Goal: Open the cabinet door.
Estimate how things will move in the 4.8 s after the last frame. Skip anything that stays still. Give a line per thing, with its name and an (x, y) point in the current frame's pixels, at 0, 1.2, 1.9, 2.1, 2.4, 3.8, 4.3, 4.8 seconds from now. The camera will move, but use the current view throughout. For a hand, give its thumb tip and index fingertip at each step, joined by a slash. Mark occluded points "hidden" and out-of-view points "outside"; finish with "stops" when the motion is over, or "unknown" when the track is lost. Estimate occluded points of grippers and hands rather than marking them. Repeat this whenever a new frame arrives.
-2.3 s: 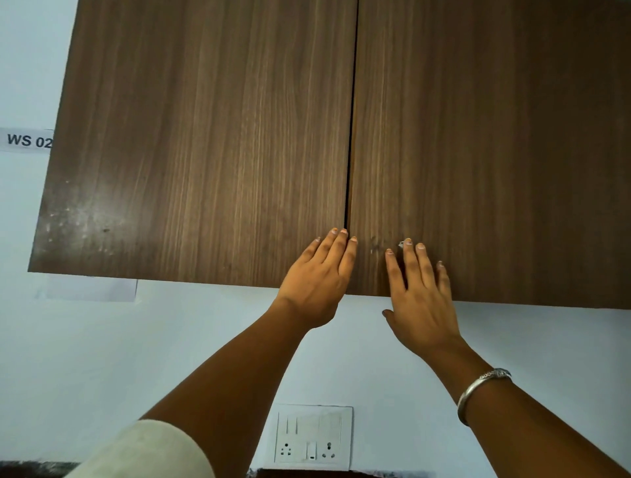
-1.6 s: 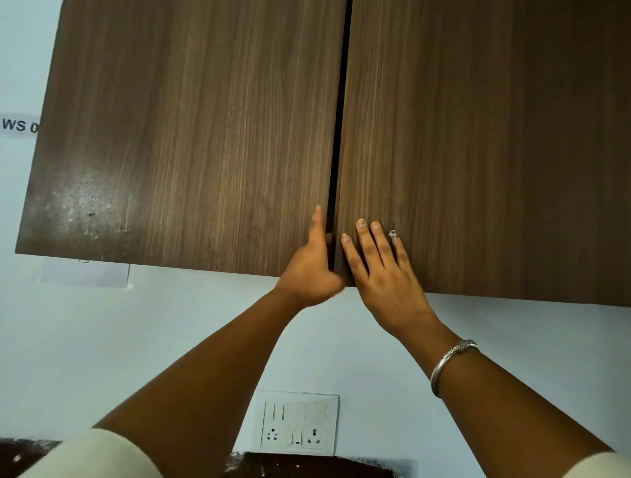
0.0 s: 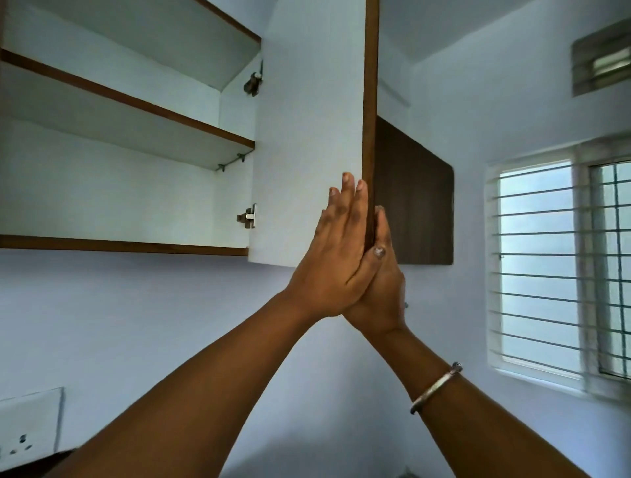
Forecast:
wooden cabinet door (right-hinged): (315, 128) (286, 169) (286, 169) (286, 169) (286, 169) hidden hidden hidden
left hand: (387, 240)/(376, 186) (289, 316)/(292, 259) outside/(14, 220) outside/(15, 205) outside/(10, 214) unknown
right hand: (328, 251)/(363, 206) (290, 309)/(298, 244) outside/(17, 230) outside outside unknown

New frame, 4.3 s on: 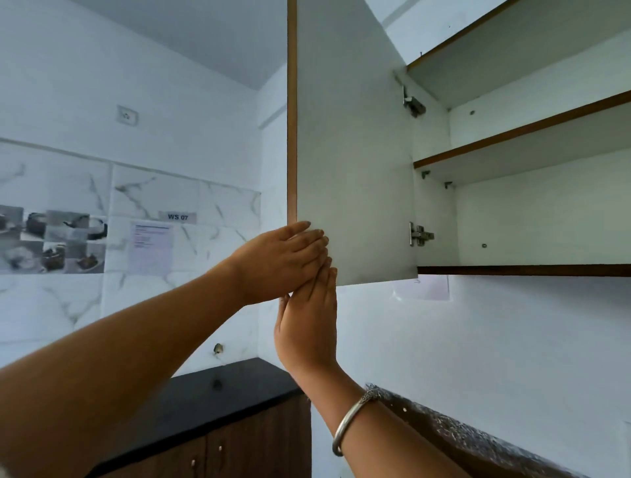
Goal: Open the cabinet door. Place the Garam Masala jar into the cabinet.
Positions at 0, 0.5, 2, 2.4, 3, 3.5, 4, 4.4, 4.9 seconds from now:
wooden cabinet door (left-hinged): (350, 153) (345, 212) stops
left hand: (305, 265)/(314, 257) (269, 299)/(293, 282) outside outside outside outside outside outside outside
right hand: (283, 290)/(313, 258) (248, 320)/(270, 286) outside outside outside outside outside outside outside

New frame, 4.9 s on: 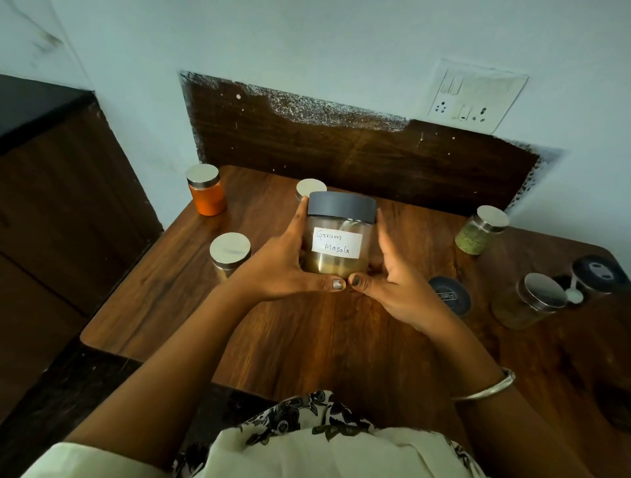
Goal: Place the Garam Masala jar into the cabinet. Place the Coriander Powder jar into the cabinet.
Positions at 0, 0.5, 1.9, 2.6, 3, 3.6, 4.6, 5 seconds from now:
Garam Masala jar with grey lid: (339, 236) (343, 212) outside outside outside outside stops
left hand: (346, 277)/(312, 188) (340, 259)/(313, 169) outside outside outside outside (447, 299)/(450, 245) (444, 331)/(430, 269)
right hand: (347, 275)/(372, 213) (346, 254)/(380, 191) outside outside outside outside (444, 296)/(465, 251) (450, 324)/(471, 275)

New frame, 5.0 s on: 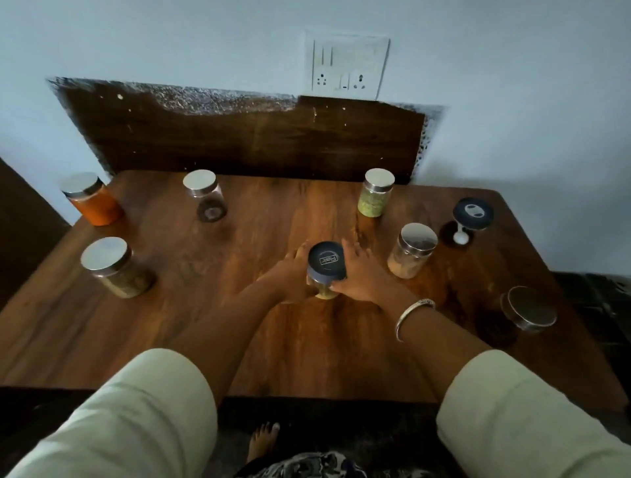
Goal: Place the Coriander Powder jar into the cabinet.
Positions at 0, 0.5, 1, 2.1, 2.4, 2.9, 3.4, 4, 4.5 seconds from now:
Coriander Powder jar with grey lid: (326, 269) (327, 268) (321, 204) (313, 180) (298, 167) (248, 56) outside outside outside
left hand: (321, 292)/(307, 237) (325, 287)/(307, 237) (342, 232)/(294, 172) (314, 197)/(279, 144) (316, 218)/(262, 136) (267, 130)/(219, 45) outside outside outside
right hand: (327, 284)/(345, 235) (320, 280)/(343, 234) (311, 205)/(345, 176) (333, 179)/(334, 164) (300, 192)/(340, 137) (270, 128)/(308, 28) outside outside outside

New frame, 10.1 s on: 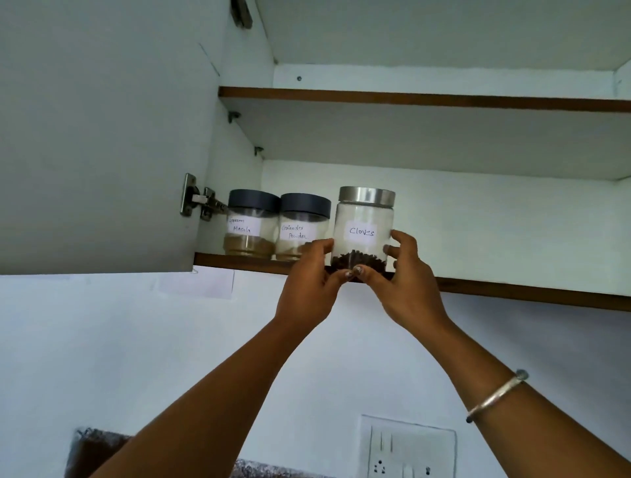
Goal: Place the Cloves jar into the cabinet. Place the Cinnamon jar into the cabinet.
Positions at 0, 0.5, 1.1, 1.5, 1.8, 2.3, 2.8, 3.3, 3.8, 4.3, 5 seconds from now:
Cinnamon jar with steel lid: outside outside outside outside outside outside outside outside outside outside (567, 453)
left hand: (351, 268)/(336, 240) (352, 277)/(339, 240) (361, 296)/(343, 249) (375, 375)/(371, 297) outside/(419, 401) outside outside outside outside outside outside/(495, 391)
right hand: (353, 267)/(385, 232) (354, 250)/(383, 241) (351, 265)/(377, 258) (353, 352)/(373, 291) outside/(425, 395) outside outside outside outside outside outside/(594, 408)

